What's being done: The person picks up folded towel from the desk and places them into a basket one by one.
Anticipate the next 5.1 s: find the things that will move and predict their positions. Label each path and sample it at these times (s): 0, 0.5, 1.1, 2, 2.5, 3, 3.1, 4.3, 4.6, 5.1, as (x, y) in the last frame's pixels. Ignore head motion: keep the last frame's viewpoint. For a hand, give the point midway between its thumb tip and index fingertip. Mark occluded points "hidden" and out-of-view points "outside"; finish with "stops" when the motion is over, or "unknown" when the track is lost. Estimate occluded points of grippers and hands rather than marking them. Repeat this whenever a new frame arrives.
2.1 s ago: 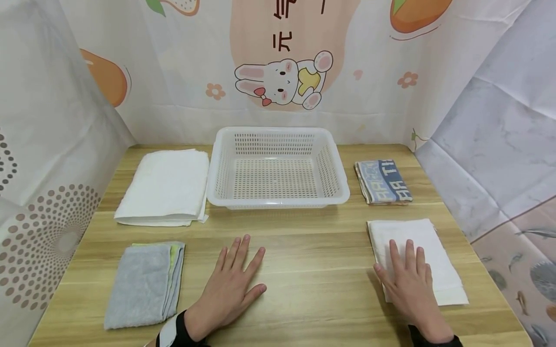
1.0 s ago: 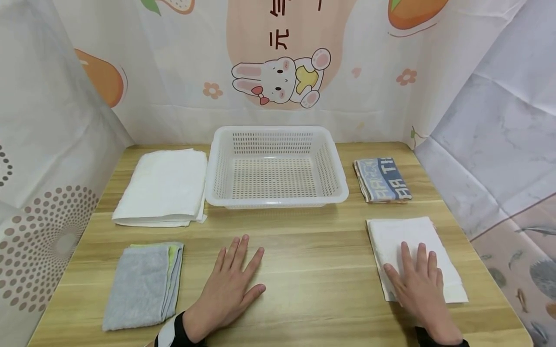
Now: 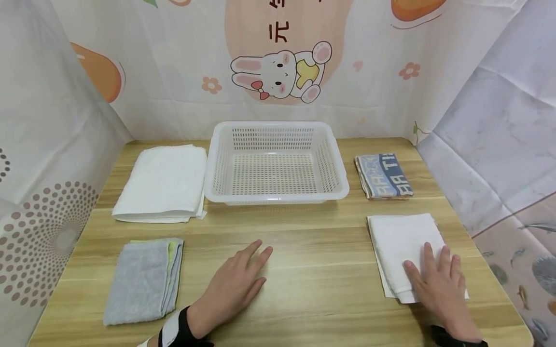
folded white towel: (415, 257) (415, 257) (415, 257) (415, 257) (414, 256) (407, 256) (406, 256) (386, 256) (384, 256) (379, 256)
left hand: (273, 266) (282, 267) (287, 267) (296, 267) (297, 268) (297, 267) (297, 267) (304, 270) stops
right hand: (428, 253) (435, 251) (442, 249) (439, 248) (438, 247) (432, 248) (430, 249) (410, 251) (408, 251) unknown

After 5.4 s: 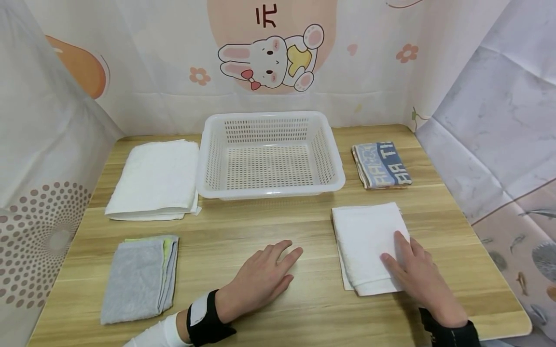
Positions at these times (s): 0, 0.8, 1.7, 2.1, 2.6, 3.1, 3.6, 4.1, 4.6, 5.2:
folded white towel: (374, 248) (366, 248) (360, 248) (358, 248) (354, 247) (351, 248) (350, 248) (347, 248) (343, 248) (339, 249)
left hand: (301, 266) (301, 265) (307, 267) (307, 267) (308, 266) (308, 265) (311, 267) (313, 267) (315, 268) (317, 272)

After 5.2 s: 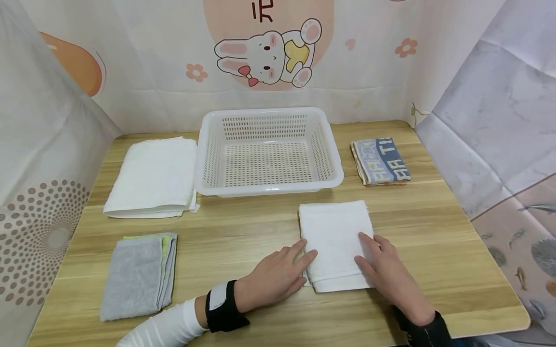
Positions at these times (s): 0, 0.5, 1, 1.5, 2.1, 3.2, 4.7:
folded white towel: (338, 246) (336, 246) (334, 246) (334, 246) (334, 247) (333, 253) (329, 258)
left hand: (315, 268) (318, 270) (319, 269) (319, 272) (322, 267) (326, 259) (318, 267)
right hand: (366, 248) (365, 247) (366, 246) (366, 245) (364, 245) (359, 248) (345, 258)

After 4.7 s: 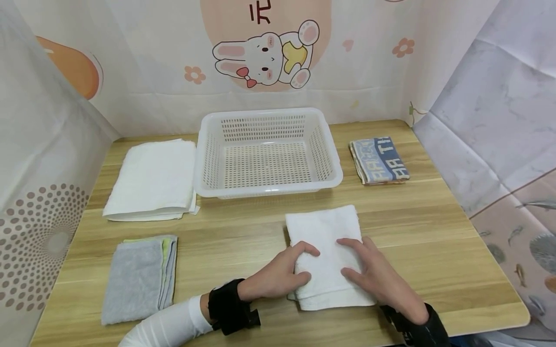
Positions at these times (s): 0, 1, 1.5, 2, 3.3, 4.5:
folded white towel: (329, 257) (325, 244) (324, 238) (319, 229) (303, 196) (289, 175)
left hand: (319, 267) (314, 255) (308, 245) (302, 235) (286, 204) (273, 180)
right hand: (345, 257) (345, 248) (346, 243) (341, 233) (324, 199) (310, 174)

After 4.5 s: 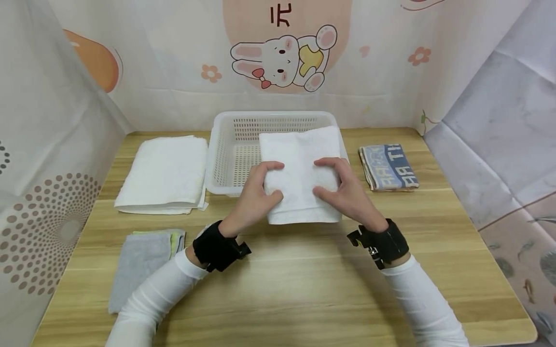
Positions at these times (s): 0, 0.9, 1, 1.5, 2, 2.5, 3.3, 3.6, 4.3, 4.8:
folded white towel: (301, 176) (297, 161) (295, 156) (289, 153) (287, 148) (284, 146) (281, 149) (279, 150) (277, 155) (277, 157)
left hand: (285, 181) (278, 162) (276, 158) (272, 153) (271, 147) (271, 144) (270, 152) (268, 153) (269, 158) (269, 160)
right hand: (322, 177) (316, 161) (314, 157) (310, 151) (308, 144) (305, 143) (299, 154) (297, 157) (294, 162) (293, 163)

